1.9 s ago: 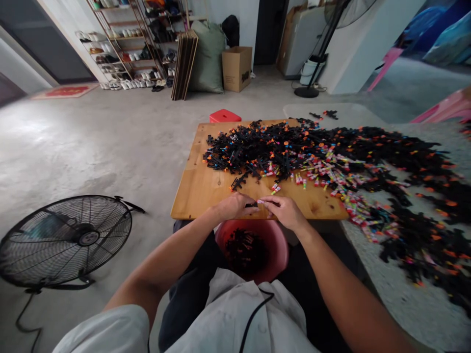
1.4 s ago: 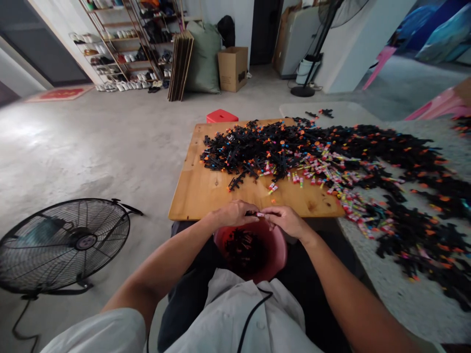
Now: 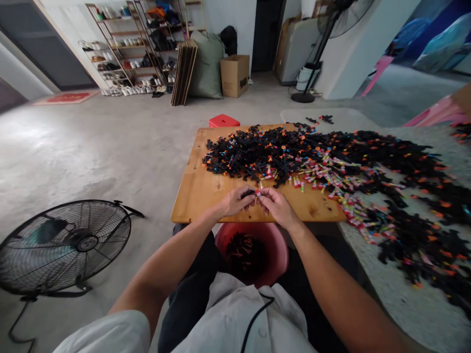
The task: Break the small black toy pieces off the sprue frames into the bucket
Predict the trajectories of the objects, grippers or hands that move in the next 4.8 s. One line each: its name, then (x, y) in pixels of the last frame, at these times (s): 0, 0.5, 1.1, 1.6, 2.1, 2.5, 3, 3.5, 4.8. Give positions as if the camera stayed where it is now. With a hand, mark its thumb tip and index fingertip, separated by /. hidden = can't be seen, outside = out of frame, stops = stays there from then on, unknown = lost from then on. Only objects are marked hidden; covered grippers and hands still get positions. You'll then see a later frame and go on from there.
black toy gun: (247, 195) (250, 198) (254, 204) hidden hidden hidden hidden hidden hidden
pink and yellow toy dart: (261, 194) (265, 197) (265, 201) (265, 227) hidden hidden hidden hidden hidden
black toy gun: hidden hidden hidden hidden (250, 173) (255, 192) (257, 195) (257, 196) hidden
pink and yellow toy dart: (261, 184) (261, 184) (261, 184) (261, 184) (263, 189) (265, 193) (266, 198) (266, 197) hidden
left hand: (255, 197)/(256, 198) (259, 202)/(257, 204) (265, 207)/(264, 213) (253, 196)/(257, 197) (251, 180)/(255, 178) (254, 193)/(259, 189) (263, 203)/(261, 191) (263, 204)/(261, 193) (244, 178)/(245, 177)
right hand: (259, 196)/(257, 196) (261, 197)/(258, 196) (264, 196)/(262, 200) (263, 216)/(264, 223) unknown

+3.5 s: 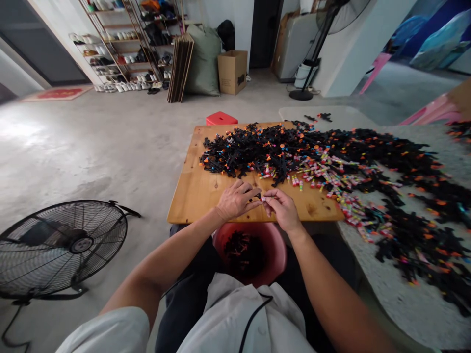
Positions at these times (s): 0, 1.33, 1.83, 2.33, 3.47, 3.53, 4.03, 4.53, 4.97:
black toy gun: hidden (240, 172) (247, 185) (250, 193) (249, 186) (249, 186) (249, 187) (249, 191) (260, 216)
pink and yellow toy dart: hidden hidden hidden (269, 188) (257, 203) (257, 204) (256, 207) (256, 212) (256, 236)
left hand: (262, 204)/(259, 193) (242, 177)/(243, 176) (246, 191)/(244, 187) (254, 197)/(248, 194) (249, 172)/(250, 173) (249, 171)/(250, 173) (247, 172)/(249, 175) (244, 181)/(246, 185) (256, 181)/(264, 172)
right hand: (265, 198)/(265, 198) (270, 188)/(268, 189) (259, 183)/(261, 185) (270, 188)/(272, 188) (257, 197)/(255, 197) (257, 197)/(255, 198) (256, 199)/(254, 201) (255, 203)/(254, 209) (270, 193)/(267, 197)

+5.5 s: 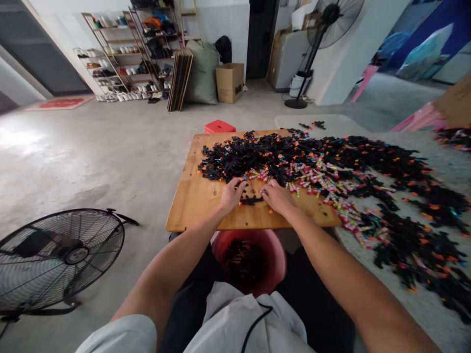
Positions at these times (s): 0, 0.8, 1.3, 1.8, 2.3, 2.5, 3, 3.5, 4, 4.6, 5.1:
black toy gun: (241, 184) (241, 192) (241, 192) (240, 193) (241, 192) (242, 192) (240, 193) (244, 195) (243, 197) (244, 201) (248, 209)
pink and yellow toy dart: hidden (252, 205) (252, 206) (253, 207) (254, 209) (255, 210) (255, 210) (255, 211) (253, 215) (252, 214) (257, 216)
left hand: (246, 182)/(245, 185) (233, 175)/(238, 185) (234, 176)/(238, 186) (232, 177)/(237, 187) (234, 178)/(237, 187) (233, 178)/(237, 187) (230, 178)/(235, 188) (238, 179)/(239, 189) (242, 183)/(243, 193) (236, 186)/(238, 195) (251, 215)/(250, 212)
right hand: (262, 193)/(261, 193) (251, 206)/(247, 207) (251, 206)/(248, 206) (252, 208)/(250, 206) (251, 210)/(251, 206) (251, 211)/(250, 207) (252, 210)/(251, 206) (252, 212)/(251, 207) (250, 217)/(246, 210) (250, 213)/(248, 210) (253, 215)/(250, 215)

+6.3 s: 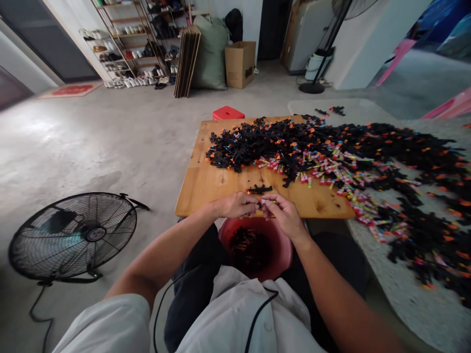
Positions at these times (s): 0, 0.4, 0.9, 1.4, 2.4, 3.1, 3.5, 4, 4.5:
black toy gun: (252, 206) (247, 214) hidden hidden hidden hidden hidden hidden hidden
pink and yellow toy dart: (267, 202) (267, 209) (267, 222) hidden hidden hidden hidden hidden hidden
black toy gun: (260, 188) (260, 188) (260, 188) (263, 186) (261, 193) (255, 209) (262, 212) hidden hidden
pink and yellow toy dart: hidden hidden hidden (306, 182) (275, 195) (274, 207) (282, 212) (282, 212) hidden
left hand: (261, 209)/(257, 217) (261, 214)/(255, 220) (259, 200)/(256, 205) (267, 193)/(262, 189) (269, 199)/(269, 202) (272, 208)/(264, 215) (280, 167)/(285, 159) (280, 171)/(288, 165) (258, 172)/(266, 168)
right hand: (266, 202)/(262, 201) (263, 211)/(260, 211) (290, 196)/(289, 204) (302, 184)/(304, 186) (276, 196)/(271, 193) (276, 210)/(270, 208) (292, 192)/(293, 200) (277, 206)/(274, 211) (295, 175)/(299, 173)

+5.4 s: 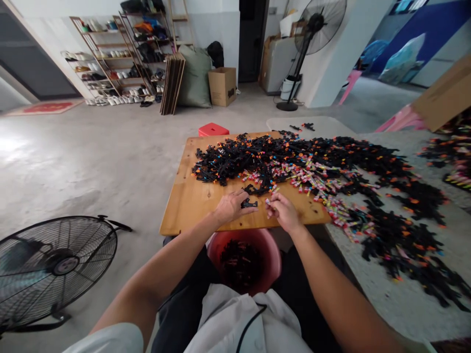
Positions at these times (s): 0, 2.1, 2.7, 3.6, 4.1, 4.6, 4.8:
black toy gun: hidden (247, 191) (229, 194) (250, 202) (251, 213) hidden hidden
pink and yellow toy dart: hidden (275, 186) (274, 197) (262, 200) (260, 205) hidden hidden
left hand: (255, 209)/(248, 203) (249, 197)/(246, 193) (237, 191)/(232, 192) (260, 206)/(257, 212) (261, 218)/(257, 223) (240, 197)/(249, 194) (242, 202)/(249, 199)
right hand: (268, 200)/(272, 203) (272, 188)/(274, 192) (271, 200)/(274, 204) (262, 201)/(262, 199) (259, 205)/(257, 206) (263, 208)/(265, 215) (267, 192)/(269, 195)

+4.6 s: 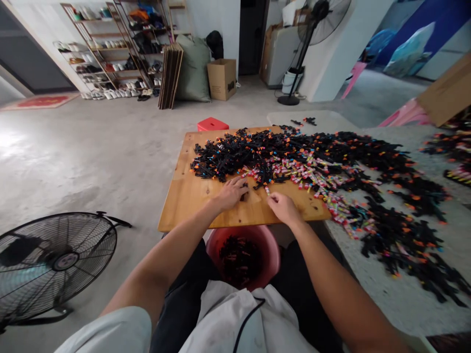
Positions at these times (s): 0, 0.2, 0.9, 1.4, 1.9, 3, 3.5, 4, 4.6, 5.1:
black toy gun: (244, 191) (243, 193) (237, 197) (245, 200) (243, 208) hidden hidden hidden hidden hidden
pink and yellow toy dart: (268, 191) (269, 188) (255, 202) (258, 201) (257, 203) hidden hidden hidden hidden hidden
black toy gun: hidden hidden hidden hidden hidden (257, 183) (240, 193) (235, 190) (228, 196) (224, 191)
left hand: (239, 193)/(249, 190) (241, 199)/(248, 196) (240, 200)/(238, 199) (252, 204)/(249, 202) (253, 211)/(249, 213) (260, 188)/(259, 183) (235, 204)/(238, 195) (238, 200)/(239, 194) (237, 190)/(232, 197) (227, 182)/(226, 187)
right hand: (262, 204)/(264, 212) (266, 189)/(269, 191) (250, 203)/(251, 204) (255, 202)/(255, 201) (255, 206)/(253, 204) (280, 185)/(276, 182) (268, 193)/(265, 193) (263, 178)/(256, 174) (264, 180)/(261, 180) (266, 182)/(266, 182)

